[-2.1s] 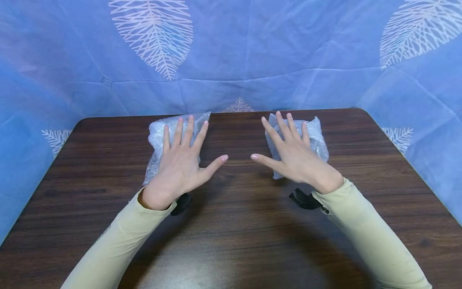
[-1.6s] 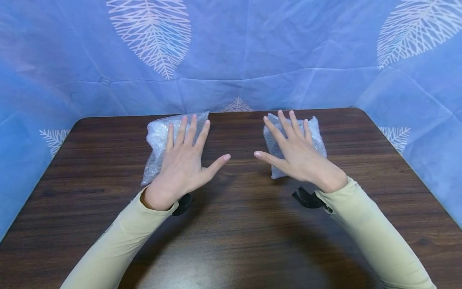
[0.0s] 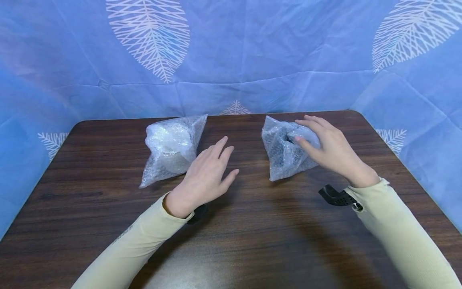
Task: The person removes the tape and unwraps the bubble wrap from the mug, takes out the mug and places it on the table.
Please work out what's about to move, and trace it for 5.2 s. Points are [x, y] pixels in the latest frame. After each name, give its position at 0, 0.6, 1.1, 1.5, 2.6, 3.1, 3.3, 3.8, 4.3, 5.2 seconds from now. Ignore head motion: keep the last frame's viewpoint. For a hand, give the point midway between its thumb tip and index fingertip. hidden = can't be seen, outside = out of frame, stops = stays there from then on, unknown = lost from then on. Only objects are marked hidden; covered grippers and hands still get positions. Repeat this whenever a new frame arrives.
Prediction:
left hand: [240, 159] [248, 160] [261, 160] [275, 166] [287, 173] [285, 175] [284, 174] [280, 174] [276, 173] [267, 176]
right hand: [301, 131] [310, 131] [313, 128] [313, 127] [313, 126] [313, 128] [313, 129] [313, 132] [314, 134] [313, 143]

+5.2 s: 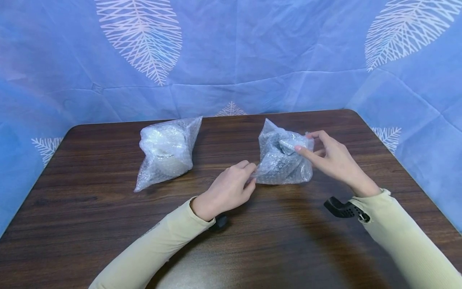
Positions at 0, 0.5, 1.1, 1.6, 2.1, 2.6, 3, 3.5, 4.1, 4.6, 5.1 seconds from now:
clear bubble wrap sheet: [284, 156] [283, 158] [281, 160] [278, 162] [274, 166] [271, 167] [267, 171] [263, 174] [263, 174] stops
left hand: [262, 176] [257, 179] [255, 180] [251, 182] [247, 184] [243, 186] [237, 188] [228, 191] [228, 190] [245, 170] [259, 158]
right hand: [307, 143] [306, 146] [305, 150] [304, 153] [301, 157] [298, 160] [295, 163] [292, 168] [292, 167] [295, 167] [298, 165]

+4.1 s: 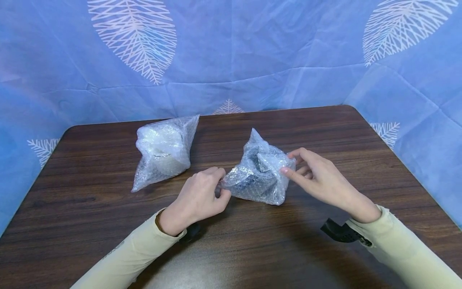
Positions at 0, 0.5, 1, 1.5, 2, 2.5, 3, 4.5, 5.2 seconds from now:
left hand: [226, 189] [242, 168] [256, 156] [267, 156] stops
right hand: [290, 165] [293, 165] [295, 162] [291, 158] [286, 157] [281, 154] [276, 155] [270, 152] [282, 155]

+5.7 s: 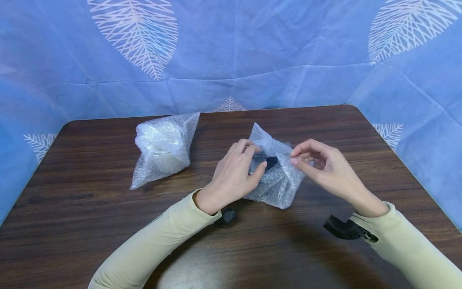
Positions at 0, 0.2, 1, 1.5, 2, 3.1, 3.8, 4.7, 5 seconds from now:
clear bubble wrap sheet: [271, 171] [272, 171] [276, 171] [278, 171] [281, 172] [276, 173] stops
left hand: [269, 159] [268, 159] [268, 160] [267, 160] [266, 159] [257, 155] [258, 155] [257, 155] [257, 159]
right hand: [298, 159] [301, 161] [314, 166] [328, 165] [338, 157] [289, 173] [289, 177] [295, 195] [294, 202]

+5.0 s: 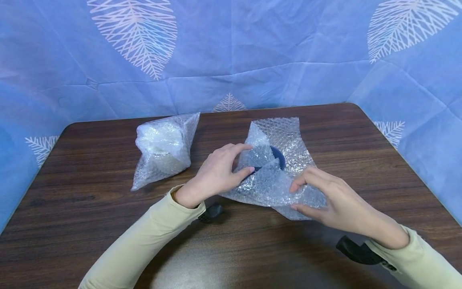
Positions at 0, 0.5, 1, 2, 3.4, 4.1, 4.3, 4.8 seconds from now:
clear bubble wrap sheet: [275, 173] [273, 174] [273, 174] [270, 173] [269, 165] [275, 168] [279, 172] [280, 175]
left hand: [258, 158] [247, 149] [237, 147] [223, 155] [237, 181] [244, 184] stops
right hand: [296, 201] [300, 211] [303, 217] [315, 217] [338, 172] [352, 171] [346, 165] [310, 170]

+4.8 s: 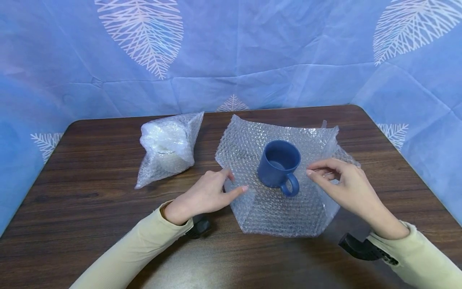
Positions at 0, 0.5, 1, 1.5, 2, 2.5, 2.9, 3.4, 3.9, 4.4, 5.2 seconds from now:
blue mug: [279, 165] [277, 164] [278, 165] [275, 165] [262, 159] [243, 156] [225, 152] [205, 159] [187, 169] [182, 173] [206, 176]
left hand: [245, 184] [238, 178] [228, 178] [210, 181] [204, 182] [200, 184] [199, 184] [193, 184] [180, 179] [170, 178] [173, 179]
right hand: [314, 172] [297, 182] [294, 183] [293, 183] [286, 178] [271, 174] [254, 170] [236, 180] [220, 191] [213, 195] [232, 196]

